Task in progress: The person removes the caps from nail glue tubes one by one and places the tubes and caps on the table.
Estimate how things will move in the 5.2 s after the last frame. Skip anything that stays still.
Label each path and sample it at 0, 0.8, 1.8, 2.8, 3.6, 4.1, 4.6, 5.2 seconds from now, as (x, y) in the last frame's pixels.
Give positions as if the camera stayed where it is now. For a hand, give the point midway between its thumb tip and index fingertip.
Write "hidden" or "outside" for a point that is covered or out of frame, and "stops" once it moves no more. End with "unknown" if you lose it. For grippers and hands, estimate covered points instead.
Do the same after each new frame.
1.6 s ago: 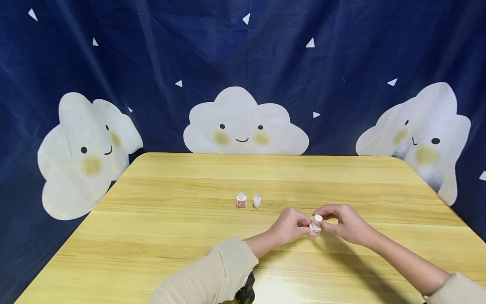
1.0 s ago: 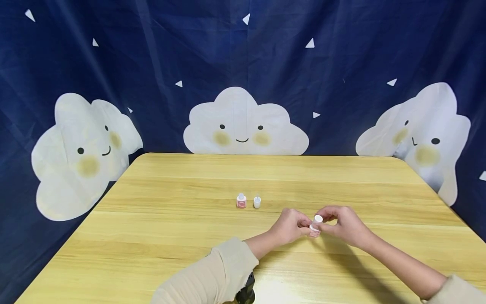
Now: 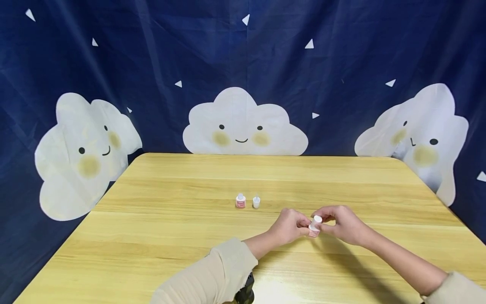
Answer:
white nail glue cap with brush: (317, 221) (317, 221) (317, 221) (317, 221) (317, 221) (319, 218) (322, 216) (326, 215)
right hand: (314, 226) (313, 225) (313, 225) (312, 225) (314, 225) (315, 221) (319, 220) (321, 219)

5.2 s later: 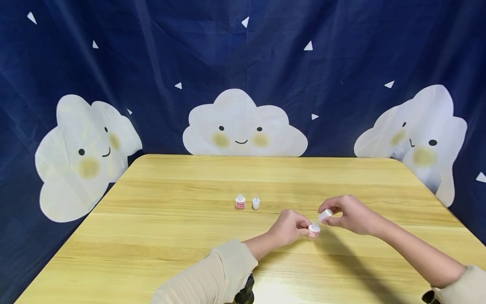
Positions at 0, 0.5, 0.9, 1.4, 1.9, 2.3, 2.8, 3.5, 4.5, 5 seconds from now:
white nail glue cap with brush: (325, 215) (328, 211) (333, 209) (336, 212) (338, 214) (339, 218) (337, 224) (335, 227) (333, 230) (332, 232)
right hand: (321, 220) (325, 217) (328, 213) (330, 216) (331, 216) (333, 220) (332, 226) (330, 230) (331, 232) (330, 234)

